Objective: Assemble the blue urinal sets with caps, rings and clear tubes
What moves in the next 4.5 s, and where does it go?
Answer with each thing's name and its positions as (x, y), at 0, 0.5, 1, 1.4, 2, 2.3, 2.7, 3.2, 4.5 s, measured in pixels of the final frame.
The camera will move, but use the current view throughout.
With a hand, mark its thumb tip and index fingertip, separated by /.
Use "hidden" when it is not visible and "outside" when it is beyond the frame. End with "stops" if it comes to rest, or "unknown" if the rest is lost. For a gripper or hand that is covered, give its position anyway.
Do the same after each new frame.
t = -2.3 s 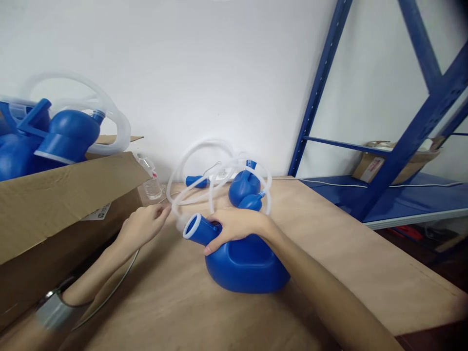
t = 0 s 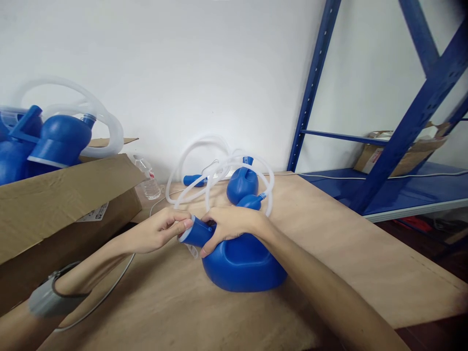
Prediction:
left hand: (195, 221)/(177, 236) (192, 233)/(177, 241) (190, 245)/(180, 242) (181, 249)/(179, 247) (173, 250)/(175, 246) (176, 249)/(181, 249) (176, 247)/(186, 245) (165, 244)/(176, 249) unknown

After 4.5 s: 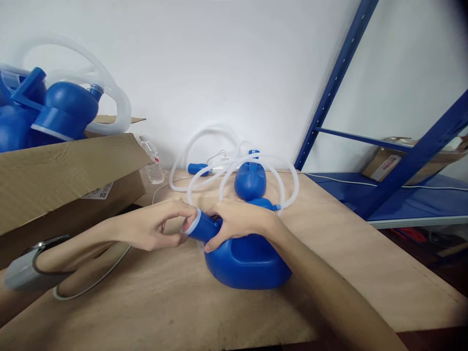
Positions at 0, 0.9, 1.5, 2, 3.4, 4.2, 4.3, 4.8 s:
large blue urinal bottle: (246, 257) (249, 260) (247, 259) (248, 259) (252, 266) (273, 243) (260, 237) (260, 237)
white plastic ring: hidden (194, 223) (193, 224) (193, 224) (168, 212) (188, 221) hidden hidden
right hand: (203, 254)/(212, 231) (205, 255)/(214, 232) (204, 255)/(214, 233) (205, 256)/(213, 233) (214, 255)/(217, 231) (249, 227)/(238, 198) (253, 200)/(245, 181) (255, 211)/(248, 197)

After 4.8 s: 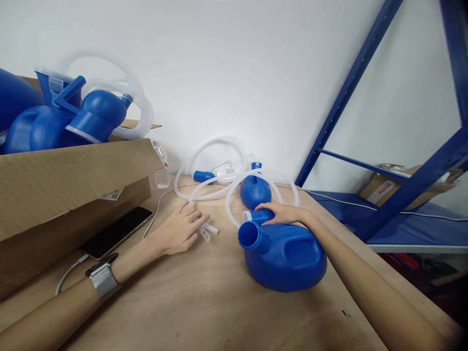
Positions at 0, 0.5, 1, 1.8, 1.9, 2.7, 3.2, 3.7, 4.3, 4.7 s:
narrow blue funnel receiver: (260, 215) (217, 206) (202, 217) (218, 210) (216, 211) (225, 213) (231, 214) (240, 209) (246, 220) (238, 221)
clear corrugated tube with connector: (235, 181) (221, 163) (211, 171) (218, 176) (218, 177) (224, 182) (226, 182) (234, 183) (231, 181) (224, 178)
white plastic ring: (245, 216) (199, 207) (184, 218) (200, 213) (196, 214) (194, 207) (197, 205) (200, 203) (198, 242) (188, 222)
clear round cap with strap: hidden (195, 211) (179, 222) (187, 221) (186, 223) (191, 229) (190, 231) (176, 231) (185, 251) (185, 251)
left hand: (197, 231)/(209, 219) (210, 220)/(207, 190) (194, 230)/(199, 202) (203, 220)/(201, 225) (204, 222)/(199, 226) (204, 232)/(203, 214) (204, 222)/(206, 227) (205, 210)/(196, 215) (201, 252)/(190, 260) (196, 232)/(186, 234)
right hand: (260, 225)/(253, 210) (218, 213)/(213, 190) (204, 229)/(197, 203) (215, 220)/(207, 202) (214, 222)/(205, 204) (222, 221)/(207, 202) (226, 217)/(213, 205) (233, 211)/(228, 201) (239, 224)/(234, 210) (233, 224)/(227, 211)

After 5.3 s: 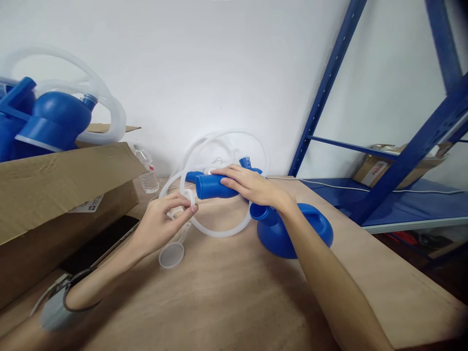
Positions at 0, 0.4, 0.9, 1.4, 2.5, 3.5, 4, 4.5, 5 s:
large blue urinal bottle: (295, 231) (295, 231) (295, 231) (295, 231) (295, 231) (295, 231) (295, 231) (287, 235) (274, 236)
narrow blue funnel receiver: (216, 186) (213, 178) (212, 183) (206, 186) (218, 191) (210, 204) (195, 215) stops
clear corrugated tube with connector: (215, 170) (219, 274) (217, 254) (215, 253) (211, 259) (211, 189) (204, 178) stops
white plastic ring: (178, 211) (178, 211) (178, 211) (178, 211) (178, 211) (178, 211) (168, 203) (200, 204) (238, 206)
white plastic ring: (189, 199) (184, 177) (191, 177) (186, 182) (201, 194) (197, 209) (180, 213) stops
left hand: (197, 206)/(194, 213) (197, 183)/(180, 177) (193, 179)/(196, 161) (206, 194)/(191, 156) (198, 181)/(209, 181) (175, 214)/(171, 216) (174, 195)/(171, 200) unknown
right hand: (220, 181)/(208, 175) (216, 169)/(205, 163) (200, 191)/(203, 174) (195, 193)/(198, 179) (215, 205)/(210, 181) (212, 219)/(204, 196) (259, 211)/(246, 174) (260, 227)/(247, 206) (247, 233)/(241, 217)

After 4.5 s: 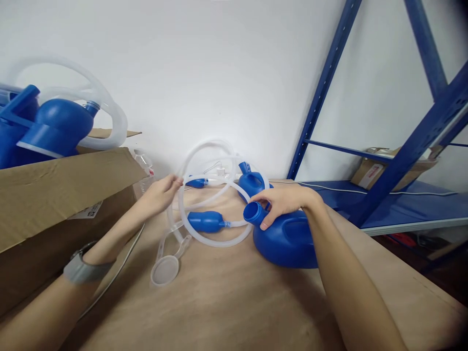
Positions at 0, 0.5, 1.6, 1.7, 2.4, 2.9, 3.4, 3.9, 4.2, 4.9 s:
large blue urinal bottle: (289, 239) (276, 241) (273, 241) (273, 240) (275, 242) (277, 241) (279, 240) (289, 244) (291, 243) (294, 234)
white plastic ring: (202, 209) (242, 211) (241, 214) (240, 215) (237, 213) (239, 213) (241, 213) (244, 210) (248, 206) (253, 200)
right hand: (262, 231)/(248, 210) (248, 237)/(242, 221) (248, 244)/(241, 231) (247, 244)/(243, 233) (243, 228)/(234, 219) unknown

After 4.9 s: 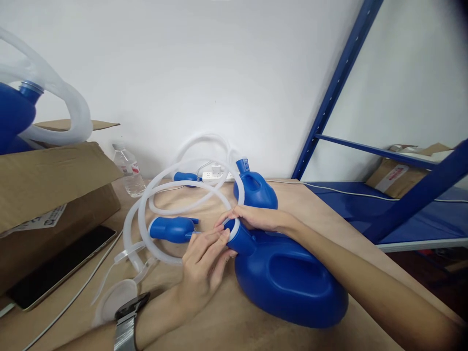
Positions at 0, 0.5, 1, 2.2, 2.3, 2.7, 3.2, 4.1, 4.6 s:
large blue urinal bottle: (289, 277) (290, 278) (293, 284) (289, 275) (289, 272) (262, 275) (263, 300) (267, 295) (264, 293)
white plastic ring: (231, 229) (232, 231) (231, 236) (225, 240) (212, 272) stops
clear round cap with strap: (118, 300) (118, 300) (118, 300) (118, 300) (113, 306) (121, 305) (180, 272) (215, 271) (205, 268)
left hand: (230, 249)/(233, 234) (237, 249)/(234, 238) (238, 250)/(230, 234) (138, 298)/(143, 275) (127, 311)/(128, 284) (124, 312)/(137, 295) (179, 242)/(192, 263) (212, 240)/(230, 245) (201, 240)/(215, 233)
right hand: (227, 217)/(216, 232) (226, 220)/(214, 233) (226, 218)/(213, 231) (237, 219)/(226, 227) (241, 220)/(228, 215) (217, 239)/(211, 230) (225, 263)/(203, 236) (246, 237)/(212, 244) (237, 239)/(214, 254)

